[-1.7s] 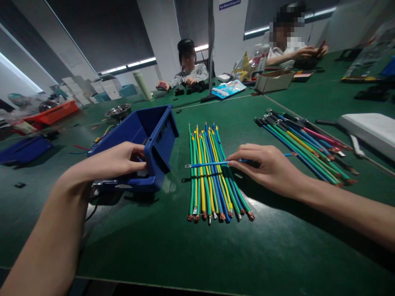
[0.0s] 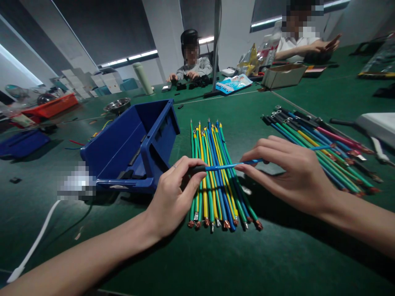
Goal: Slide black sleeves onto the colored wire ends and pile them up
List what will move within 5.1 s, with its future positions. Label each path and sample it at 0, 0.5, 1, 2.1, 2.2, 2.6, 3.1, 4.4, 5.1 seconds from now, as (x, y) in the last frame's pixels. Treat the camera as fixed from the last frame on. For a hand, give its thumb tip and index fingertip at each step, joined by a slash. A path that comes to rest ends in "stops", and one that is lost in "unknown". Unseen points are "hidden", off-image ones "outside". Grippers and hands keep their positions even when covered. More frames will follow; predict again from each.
black sleeve: (197, 169) (198, 170) (203, 166) (212, 167) (212, 167) stops
left hand: (203, 173)/(207, 168) (204, 173)/(208, 168) (205, 175)/(201, 160) (200, 174)/(205, 166) (201, 174)/(206, 166) (203, 175)/(208, 168) (203, 176)/(209, 169) stops

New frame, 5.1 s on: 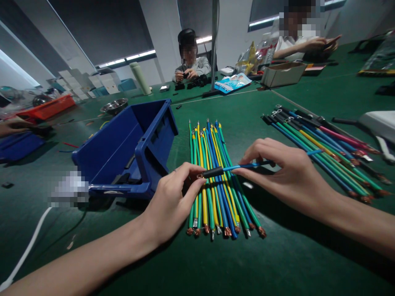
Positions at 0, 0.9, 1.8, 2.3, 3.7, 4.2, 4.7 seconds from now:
blue wire with metal lug: (262, 163) (260, 164) (258, 165) (252, 169) (260, 168) (256, 172) (256, 174)
black sleeve: (213, 173) (213, 174) (212, 175) (212, 184) (210, 179) (209, 183) (209, 184)
left hand: (203, 180)/(207, 175) (203, 181)/(206, 176) (203, 179)/(206, 182) (203, 190)/(205, 195) (208, 187)/(213, 168) (209, 190)/(215, 181) (208, 189)/(214, 187)
right hand: (238, 172)/(247, 170) (237, 173)/(246, 169) (237, 173)/(246, 172) (238, 174)/(245, 176) (240, 175)/(246, 176) (241, 178)/(248, 181) (239, 180)/(247, 182)

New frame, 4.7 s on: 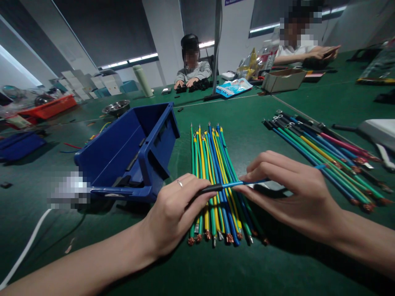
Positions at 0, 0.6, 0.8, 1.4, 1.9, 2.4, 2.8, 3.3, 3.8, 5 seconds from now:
blue wire with metal lug: (259, 180) (260, 181) (260, 183) (259, 182) (261, 178) (263, 178) stops
black sleeve: (211, 189) (211, 190) (210, 194) (209, 193) (210, 186) (212, 182) (213, 183) (215, 182) stops
left hand: (211, 194)/(216, 192) (218, 203)/(217, 181) (217, 203)/(219, 186) (216, 200)/(217, 187) (217, 195)/(214, 180) (207, 186)/(215, 177) (210, 190)/(217, 180) (212, 191)/(217, 177) (209, 189)/(215, 178) (211, 191)/(215, 180)
right hand: (241, 185)/(250, 188) (242, 186)/(249, 189) (242, 187)/(251, 192) (241, 186)/(249, 192) (243, 181)/(251, 186) (241, 182)/(242, 180) (239, 183)/(240, 185) (241, 183)/(240, 182) (241, 183)/(241, 184) (241, 182)/(236, 180)

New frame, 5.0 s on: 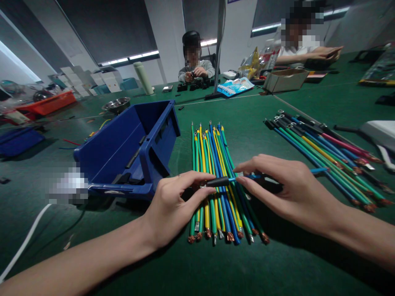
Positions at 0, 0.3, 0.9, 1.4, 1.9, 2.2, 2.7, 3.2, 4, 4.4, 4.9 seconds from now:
blue wire with metal lug: (265, 176) (263, 172) (265, 166) (269, 176) (263, 174) (263, 165) (264, 163) (297, 158) (299, 156) stops
black sleeve: (218, 182) (216, 179) (220, 160) (230, 131) (231, 137) (240, 132) (243, 130) (265, 125) stops
left hand: (212, 189)/(216, 179) (210, 186)/(215, 177) (208, 183)/(208, 158) (212, 191)/(216, 170) stops
right hand: (242, 180)/(237, 178) (242, 179)/(238, 179) (245, 167)/(239, 154) (250, 164)/(236, 149) (251, 172)/(252, 170) (254, 159)/(253, 158) (256, 156)/(254, 159) (275, 149)/(289, 155) (243, 185)/(233, 165) (230, 271)/(217, 196) (214, 242)/(206, 207)

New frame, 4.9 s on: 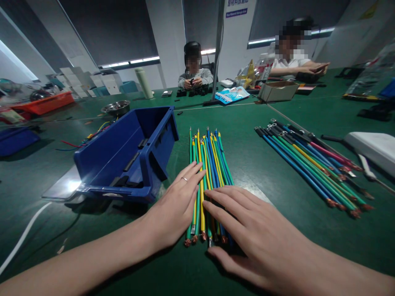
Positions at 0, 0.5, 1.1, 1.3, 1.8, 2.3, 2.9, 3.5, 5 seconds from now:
green wire with metal lug: hidden hidden (225, 183) (233, 173) (245, 179) (247, 179) (236, 182) (239, 184) hidden
left hand: (197, 187)/(209, 172) (197, 186)/(206, 169) (203, 190)/(209, 172) (204, 191)/(212, 174) (214, 201)/(213, 175) (213, 201)/(213, 176) (213, 199)/(215, 176) (219, 210)/(225, 184) unknown
right hand: (210, 244)/(202, 210) (220, 234)/(208, 212) (235, 215)/(226, 199) (234, 207)/(233, 194) (238, 181)/(256, 201) (239, 176)/(236, 166) (230, 183)/(223, 170) (231, 187)/(217, 168) (257, 160)/(253, 158)

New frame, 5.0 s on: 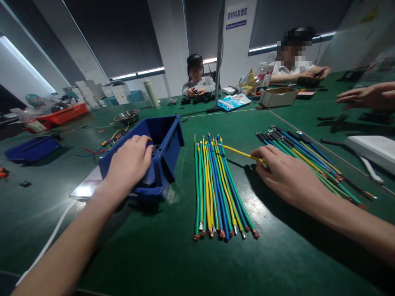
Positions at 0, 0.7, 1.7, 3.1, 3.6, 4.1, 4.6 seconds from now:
yellow wire with metal lug: (268, 164) (266, 162) (273, 167) (258, 176) (258, 177) (261, 176) (263, 176)
black sleeve: hidden hidden (200, 182) (205, 181) (205, 183) (213, 181) (218, 182)
right hand: (257, 164)/(253, 162) (248, 161)/(253, 163) (252, 171)/(268, 171) (244, 179)/(256, 182) stops

